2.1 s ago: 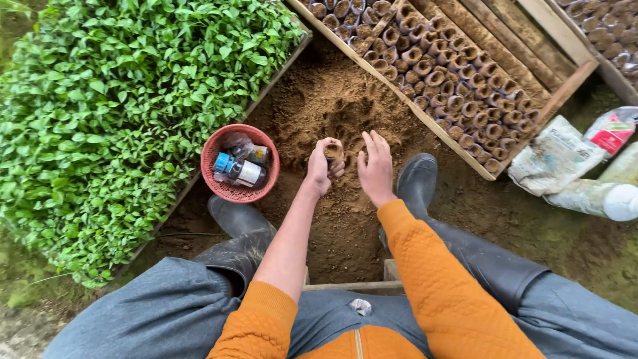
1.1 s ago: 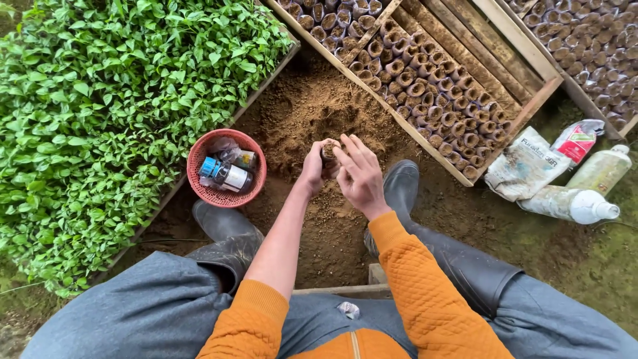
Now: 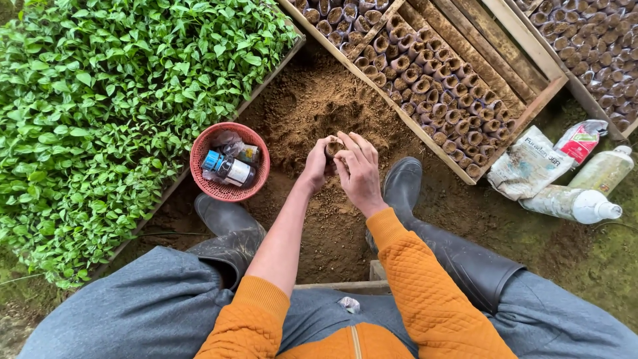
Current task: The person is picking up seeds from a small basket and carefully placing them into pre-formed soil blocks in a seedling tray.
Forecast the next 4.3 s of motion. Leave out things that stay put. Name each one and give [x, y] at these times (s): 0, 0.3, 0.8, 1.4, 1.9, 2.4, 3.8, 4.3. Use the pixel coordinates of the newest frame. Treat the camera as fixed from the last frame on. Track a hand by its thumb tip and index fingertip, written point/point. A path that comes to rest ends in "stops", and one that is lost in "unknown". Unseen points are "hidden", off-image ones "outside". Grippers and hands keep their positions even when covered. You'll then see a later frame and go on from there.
small soil-filled plastic seedling bag: [334, 150] [335, 147] [331, 151] [317, 149] [314, 146] [325, 148] [308, 153] [314, 151]
left hand: [328, 137]/[339, 145] [330, 136]/[337, 143] [327, 136]/[337, 143] [310, 135]/[321, 141] [309, 131]/[318, 141] [320, 131]/[329, 142] [299, 139]/[309, 145] [305, 139]/[315, 145]
right hand: [333, 157]/[337, 154] [332, 154]/[334, 154] [328, 159]/[330, 147] [345, 143]/[352, 125] [337, 138]/[332, 133] [338, 152]/[336, 132] [331, 160]/[325, 144] [323, 144]/[319, 138]

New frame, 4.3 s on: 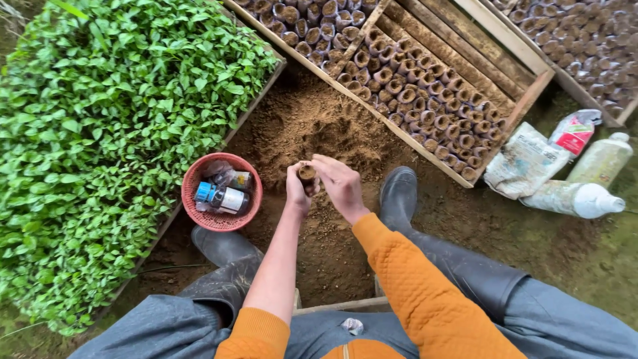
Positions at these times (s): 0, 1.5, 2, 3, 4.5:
left hand: [297, 163]/[308, 167] [313, 161]/[324, 167] [313, 165]/[323, 168] [309, 161]/[319, 165] [300, 159]/[326, 167]
right hand: [315, 168]/[310, 163] [338, 187]/[315, 173] [339, 184]/[318, 175] [332, 184]/[314, 173] [315, 191]/[311, 174]

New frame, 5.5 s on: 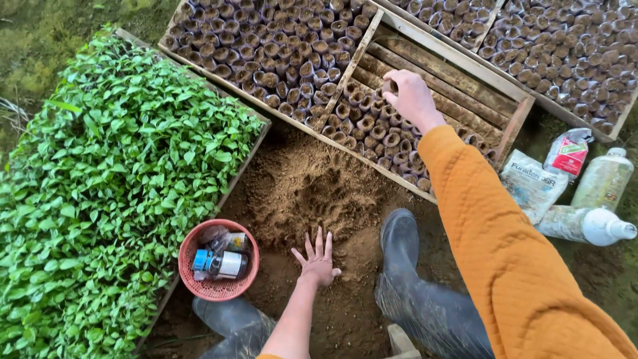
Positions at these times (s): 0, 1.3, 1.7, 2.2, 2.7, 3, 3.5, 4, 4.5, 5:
small soil-filled plastic seedling bag: [390, 88] [370, 89] [368, 87] [367, 87] [359, 96] [359, 96] [359, 96] hidden hidden hidden
left hand: [340, 270]/[327, 235] [343, 264]/[330, 233] [343, 264]/[330, 231] [340, 262]/[326, 231] [329, 270]/[322, 235] [325, 263]/[321, 246] [266, 271]/[296, 256] [242, 272]/[239, 267] [213, 268]/[208, 269] [198, 268]/[202, 271]
right hand: [387, 96]/[386, 80] [374, 84]/[365, 81] [371, 83]/[363, 82] [370, 80]/[367, 75] [335, 273]/[338, 253] [339, 271]/[347, 248] [325, 296]/[308, 266] [328, 285]/[323, 261] stops

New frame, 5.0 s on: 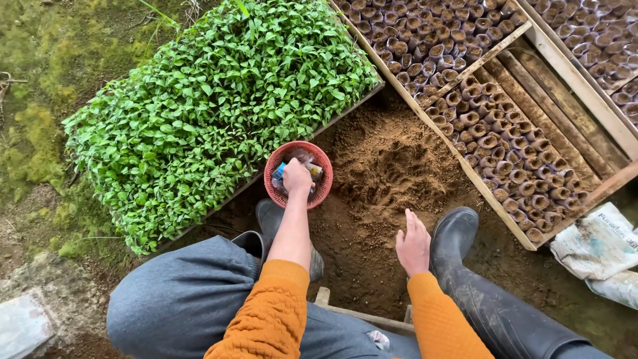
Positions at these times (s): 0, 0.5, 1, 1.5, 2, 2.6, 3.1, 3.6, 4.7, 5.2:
small clear plastic seedling bag: hidden [347, 166] [405, 192] [411, 194] [417, 186] [415, 185] [408, 190] [409, 190] [419, 183] [418, 195]
left hand: [303, 166]/[304, 171] [341, 172]/[340, 173] [398, 196]/[388, 188] [409, 194]/[408, 193] [414, 186]/[409, 184] [413, 173]/[414, 168] [412, 187]/[412, 172] [405, 184]/[404, 165] [412, 180]/[392, 157] [412, 186]/[392, 163]
right hand: [401, 232]/[408, 208] [386, 199]/[391, 187] [411, 195]/[407, 193] [414, 198]/[416, 190] [420, 191]/[419, 190] [419, 188]/[419, 187] [412, 194]/[412, 189] [417, 194]/[416, 192] [418, 187]/[422, 180] [402, 194]/[405, 194]

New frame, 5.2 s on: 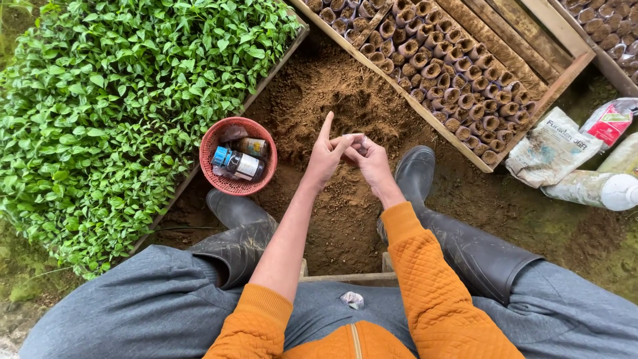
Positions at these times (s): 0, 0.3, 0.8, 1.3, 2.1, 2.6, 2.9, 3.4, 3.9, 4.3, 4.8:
small clear plastic seedling bag: [359, 143] [325, 158] [311, 159] [318, 153] [317, 146] [325, 141] [317, 143] [327, 140] [328, 146] [330, 147] [316, 151]
left hand: [349, 135]/[325, 113] [332, 160]/[314, 127] [329, 180]/[324, 171] [333, 179]/[327, 169] [332, 167]/[325, 155] [342, 170]/[331, 158] [332, 170]/[322, 157] [339, 170]/[330, 154] [341, 169]/[331, 155] [343, 169]/[337, 156] [328, 176]/[319, 167]
right hand: [343, 145]/[346, 144] [359, 163]/[369, 145] [338, 148]/[335, 130] [345, 141]/[339, 133] [333, 154]/[328, 137] [344, 146]/[339, 129] [328, 160]/[323, 127] [336, 142]/[334, 130] [341, 168]/[336, 150] [337, 148]/[334, 139] [337, 174]/[327, 138]

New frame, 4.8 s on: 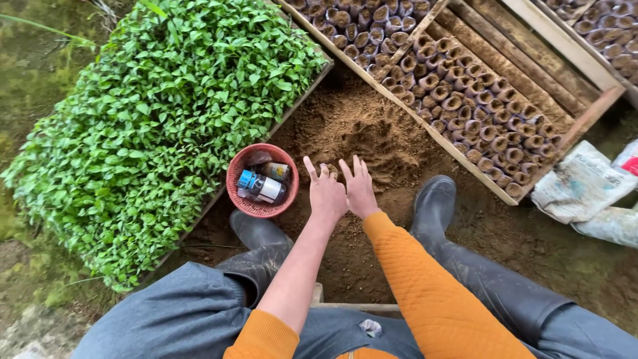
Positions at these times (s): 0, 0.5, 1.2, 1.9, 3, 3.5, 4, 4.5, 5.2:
left hand: [341, 197]/[333, 187] [352, 198]/[344, 184] [344, 200]/[337, 190] [350, 193]/[347, 181] [350, 192]/[344, 177] [339, 195]/[331, 184] [348, 195]/[343, 182] [343, 184]/[337, 170] [346, 192]/[337, 181]
right hand: [350, 195]/[341, 159] [352, 170]/[350, 161] [352, 176]/[358, 150] [352, 173]/[346, 163] [355, 179]/[353, 151] [349, 160]/[344, 156] [353, 187]/[347, 168] [342, 166]/[336, 154] [352, 165]/[348, 159]

